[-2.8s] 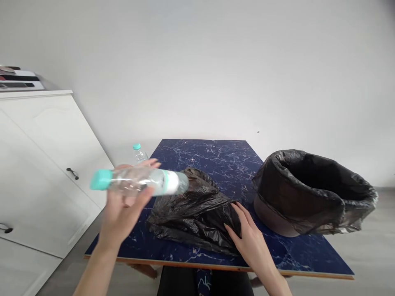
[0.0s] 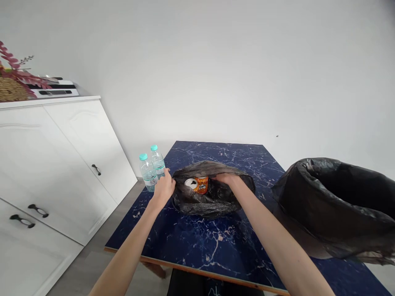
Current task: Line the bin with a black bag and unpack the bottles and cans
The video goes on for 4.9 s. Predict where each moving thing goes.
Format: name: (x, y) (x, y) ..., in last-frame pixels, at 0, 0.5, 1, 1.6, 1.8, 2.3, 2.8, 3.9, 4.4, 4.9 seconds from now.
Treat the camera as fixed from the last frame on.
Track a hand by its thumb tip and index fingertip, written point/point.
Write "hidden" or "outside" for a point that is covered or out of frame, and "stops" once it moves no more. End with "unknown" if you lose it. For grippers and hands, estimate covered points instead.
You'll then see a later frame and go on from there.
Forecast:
black plastic bag: (211, 196) (212, 199) (225, 214) (228, 217) (228, 217) (225, 217) (224, 217) (223, 221) (224, 221) (227, 223)
orange soda can: (191, 185) (191, 185) (191, 185) (203, 197) (201, 191) (174, 166) (172, 176) (167, 175) stops
orange soda can: (202, 185) (202, 185) (202, 185) (202, 185) (202, 185) (202, 185) (202, 185) (218, 197) (221, 193) (219, 198)
left hand: (172, 179)/(169, 171) (176, 191)/(173, 182) (183, 199)/(184, 184) (211, 203)/(207, 188) (207, 195)/(200, 177) (178, 163)/(167, 151) (175, 171)/(169, 163) (182, 189)/(180, 182) (179, 189)/(178, 184) (225, 208)/(217, 188)

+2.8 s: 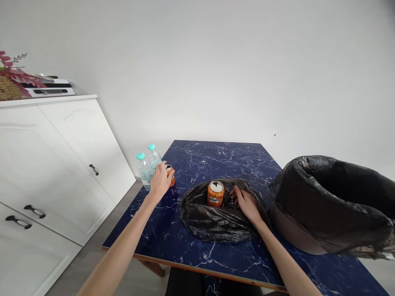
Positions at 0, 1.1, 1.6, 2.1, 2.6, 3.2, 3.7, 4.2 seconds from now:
orange soda can: (215, 194) (213, 196) (217, 192) (216, 197) (181, 187) (151, 187) (155, 184) (154, 185)
left hand: (173, 170)/(167, 162) (180, 188)/(178, 181) (177, 189)/(175, 183) (222, 206)/(214, 186) (187, 189)/(179, 174) (158, 185)/(141, 180) (163, 182)/(148, 177) (164, 186)/(144, 180)
right hand: (235, 186)/(230, 194) (215, 204)/(221, 185) (216, 201)/(222, 187) (216, 206)/(218, 188) (212, 213)/(217, 186) (213, 210)/(219, 187) unknown

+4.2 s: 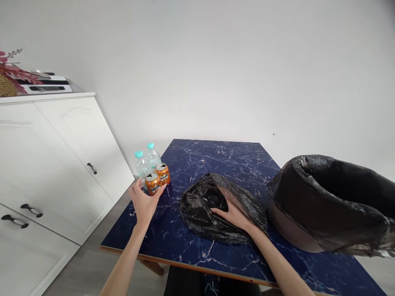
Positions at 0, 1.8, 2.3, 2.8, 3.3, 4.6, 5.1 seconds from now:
black plastic bag: (220, 209) (198, 212) (189, 227) (192, 230) (203, 213) (203, 231) (209, 232)
right hand: (212, 207)/(218, 186) (226, 262)/(216, 249) (221, 212)/(219, 216) (230, 183)/(230, 187) (248, 186)/(250, 187) (227, 235)/(231, 210) (241, 242)/(242, 215)

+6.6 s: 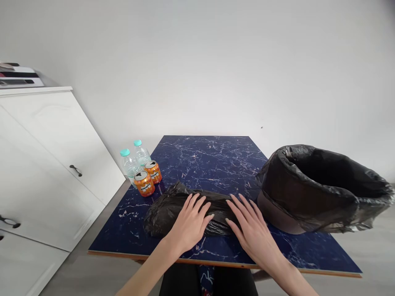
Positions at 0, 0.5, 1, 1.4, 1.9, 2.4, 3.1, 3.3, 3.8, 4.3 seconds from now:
black plastic bag: (201, 211) (204, 215) (203, 211) (201, 208) (196, 227) (216, 211) (222, 208) (223, 199) (228, 179) (247, 164)
left hand: (211, 218)/(212, 204) (189, 212)/(188, 197) (190, 210)/(190, 194) (153, 212)/(162, 202) (126, 215)/(138, 209) (186, 226)/(194, 215) (215, 214)/(222, 195) (202, 200)/(206, 188) (198, 198)/(201, 188) (196, 197)/(198, 189)
right hand: (229, 223)/(226, 202) (227, 220)/(224, 201) (227, 215)/(222, 198) (182, 245)/(185, 213) (174, 262)/(159, 250) (239, 207)/(226, 200) (211, 208)/(215, 193) (215, 199)/(220, 186) (206, 193)/(215, 181) (229, 171)/(238, 167)

